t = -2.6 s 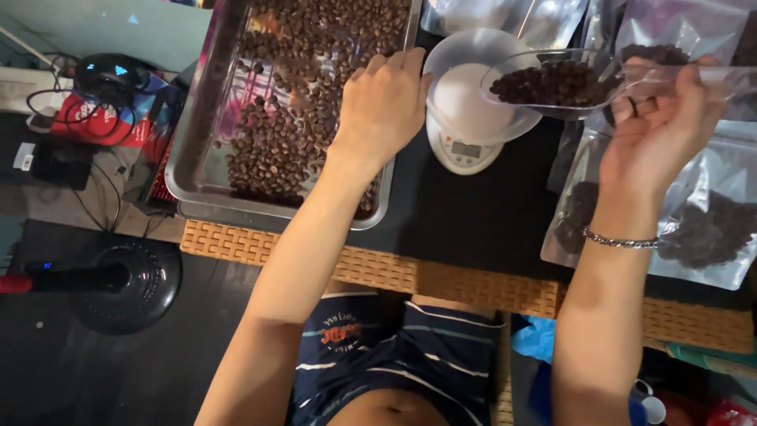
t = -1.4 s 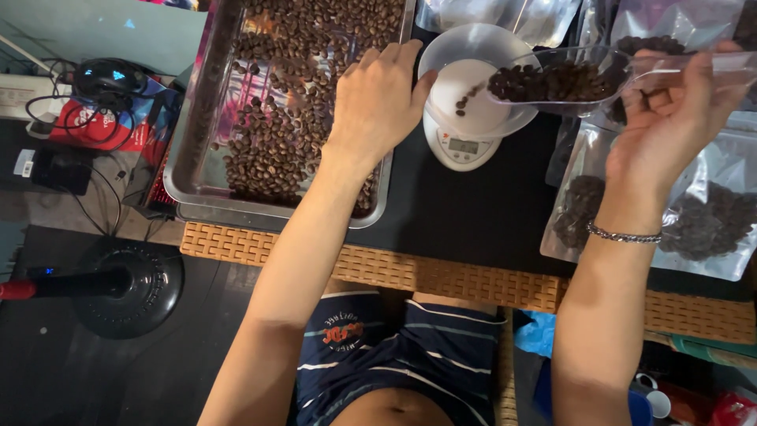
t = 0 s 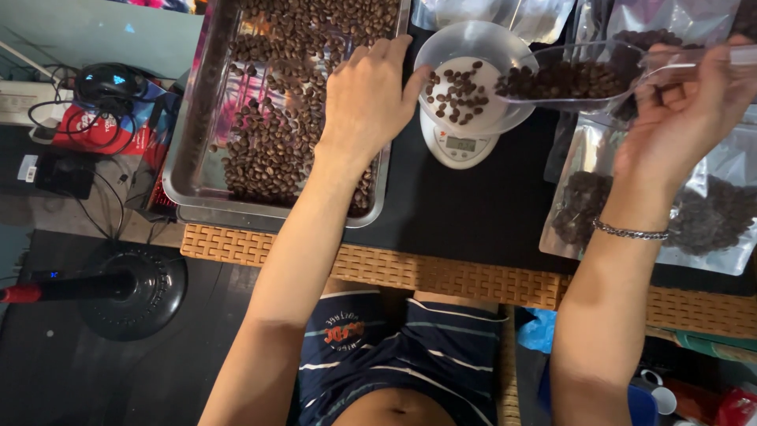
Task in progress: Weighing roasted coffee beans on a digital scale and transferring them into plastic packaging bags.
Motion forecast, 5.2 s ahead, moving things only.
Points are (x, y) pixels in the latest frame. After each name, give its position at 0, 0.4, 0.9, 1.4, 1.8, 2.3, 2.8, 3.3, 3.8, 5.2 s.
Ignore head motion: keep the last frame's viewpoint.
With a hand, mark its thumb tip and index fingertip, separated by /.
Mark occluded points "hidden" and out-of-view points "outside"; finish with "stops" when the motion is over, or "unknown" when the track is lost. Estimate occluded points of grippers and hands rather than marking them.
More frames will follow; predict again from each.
clear plastic scoop: (609, 75) (617, 73) (618, 68) (617, 69) (612, 67) (574, 62) (581, 58) (594, 52) (599, 49) (624, 75)
right hand: (717, 58)/(727, 43) (723, 62)/(730, 44) (722, 58)/(722, 47) (722, 61)/(716, 51) (714, 55)/(727, 42) (661, 52)/(691, 30) (670, 54)/(695, 34) (678, 57)/(715, 38) (686, 60)/(711, 42) (740, 67)/(702, 72)

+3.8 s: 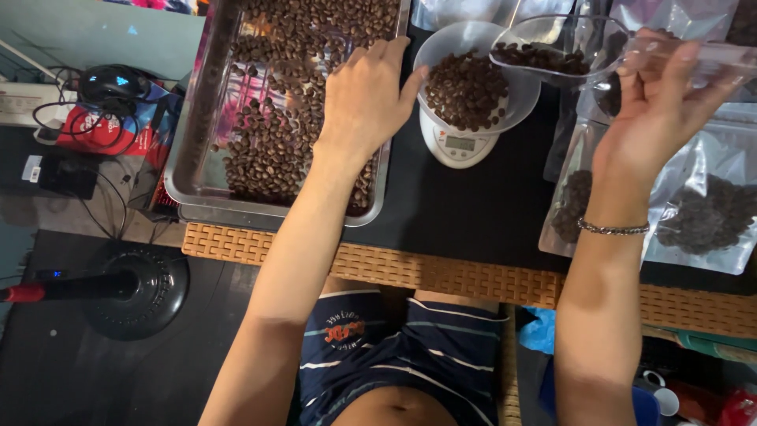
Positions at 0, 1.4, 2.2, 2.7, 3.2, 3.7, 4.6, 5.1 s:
clear plastic scoop: (597, 50) (622, 75) (581, 73) (596, 65) (604, 61) (588, 56) (348, 84) (340, 89)
left hand: (423, 69)/(402, 40) (422, 68)/(400, 41) (421, 68)/(400, 40) (422, 67)/(401, 39) (422, 67)/(401, 39) (424, 50)/(432, 46) (318, 58)/(313, 14) (333, 37)/(289, 14)
right hand: (684, 60)/(709, 42) (737, 67)/(699, 71) (674, 56)/(704, 33) (695, 62)/(738, 39) (712, 62)/(727, 45) (706, 62)/(674, 44) outside outside

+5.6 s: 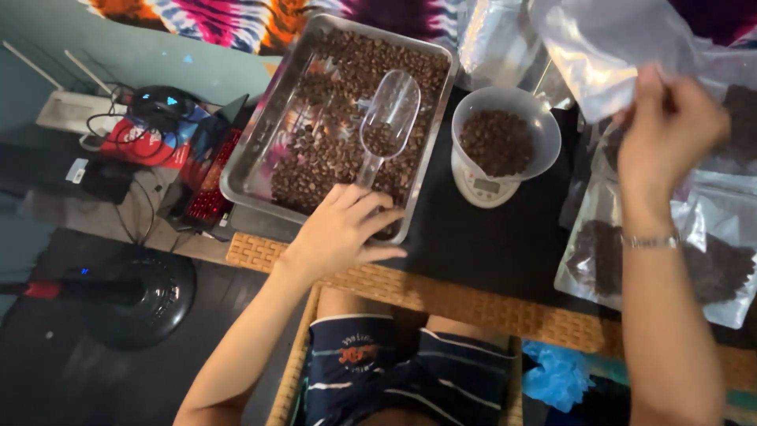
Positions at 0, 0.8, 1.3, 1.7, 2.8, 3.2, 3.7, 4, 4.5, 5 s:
clear and silver zip pouch: (615, 50) (536, 228) (514, 243) (469, 306) (461, 288) (460, 286) (460, 287) (463, 288) (469, 299) (464, 293)
left hand: (406, 257)/(402, 212) (421, 244)/(416, 217) (456, 233)/(460, 219) (490, 274)/(497, 245) (472, 243)/(459, 238) (470, 237)/(461, 239) (468, 228)/(461, 240) (466, 226)/(464, 243) (481, 236)/(489, 233) (461, 223)/(462, 242)
right hand: (649, 63)/(625, 97) (557, 276)/(562, 276) (537, 279)/(549, 291) (499, 283)/(515, 262) (495, 255)/(497, 246) (500, 250)/(499, 240) (495, 251)/(496, 239) (492, 249)/(499, 239) (499, 253)/(498, 247) (492, 255)/(490, 244)

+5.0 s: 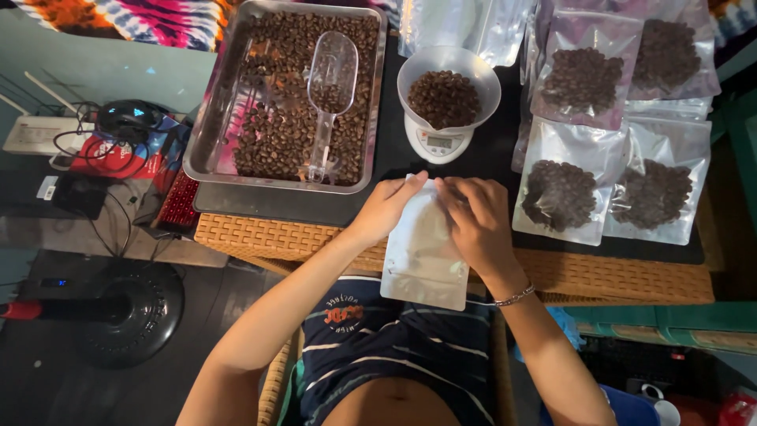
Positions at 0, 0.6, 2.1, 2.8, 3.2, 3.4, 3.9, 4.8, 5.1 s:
clear and silver zip pouch: (427, 244) (428, 245) (432, 252) (455, 245) (465, 243) (451, 210) (440, 220) (443, 211) (436, 214)
left hand: (417, 180)/(423, 200) (424, 181)/(425, 199) (435, 199)/(448, 187) (436, 191)/(429, 191) (447, 163)/(442, 172) (470, 195)/(471, 181) (449, 185)/(440, 185) (446, 192)/(438, 195) (447, 198)/(456, 165)
right hand: (441, 195)/(435, 182) (440, 195)/(436, 186) (443, 196)/(443, 195) (440, 198)/(438, 193) (461, 203)/(461, 199) (470, 171)/(476, 169) (462, 183)/(465, 179) (468, 168)/(477, 199) (472, 181)/(467, 197)

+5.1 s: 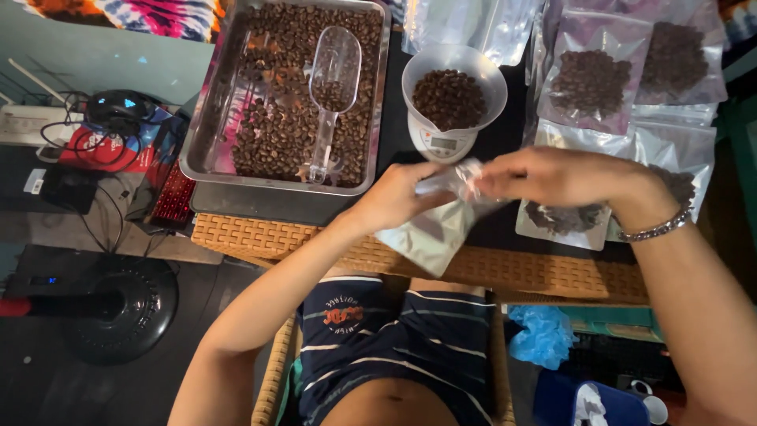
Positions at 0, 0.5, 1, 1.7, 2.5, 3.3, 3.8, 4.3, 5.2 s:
translucent plastic weighing bowl: (454, 90) (454, 90) (454, 90) (454, 90) (464, 79) stops
clear and silver zip pouch: (442, 218) (434, 228) (428, 238) (432, 212) (437, 211) (441, 211) (441, 211) (438, 208) (440, 200)
left hand: (453, 202)/(463, 168) (445, 219)/(428, 206) (450, 233)/(450, 213) (423, 127)/(461, 155) (435, 125)/(466, 157) (411, 140)/(441, 164) (416, 133)/(454, 159) (409, 123)/(450, 149) (411, 128)/(428, 128)
right hand: (482, 186)/(473, 201) (474, 197)/(451, 185) (468, 226)/(454, 194) (503, 89)/(531, 83) (498, 115)/(502, 81) (527, 115)/(534, 71) (524, 105)/(532, 57) (516, 106)/(528, 59) (518, 106)/(532, 73)

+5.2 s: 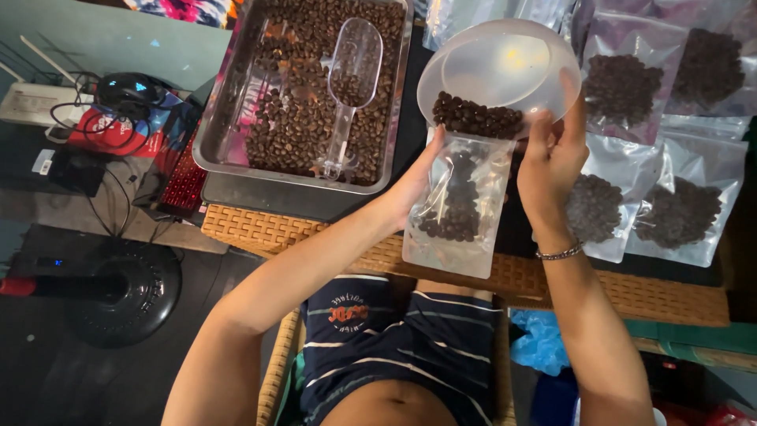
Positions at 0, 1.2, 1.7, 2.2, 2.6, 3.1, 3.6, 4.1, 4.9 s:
translucent plastic weighing bowl: (498, 80) (505, 61) (476, 88) stops
clear and silver zip pouch: (459, 204) (460, 207) (459, 212) (452, 199) (459, 207) (459, 210) (463, 184) (479, 169) (465, 186)
left hand: (436, 128)/(448, 128) (445, 128)/(481, 153) (441, 135)/(471, 154) (425, 125)/(466, 142) (441, 133)/(478, 151) (444, 143)/(481, 164) (420, 109)/(478, 125) (472, 194)/(462, 182) (446, 180)/(453, 186)
right hand: (546, 110)/(565, 77) (547, 91)/(562, 65) (517, 102)/(513, 101) (534, 93)/(516, 103) (517, 174)/(513, 176) (501, 145)/(504, 132) (466, 210)/(493, 166) (478, 185)/(475, 175) (468, 191)/(478, 181)

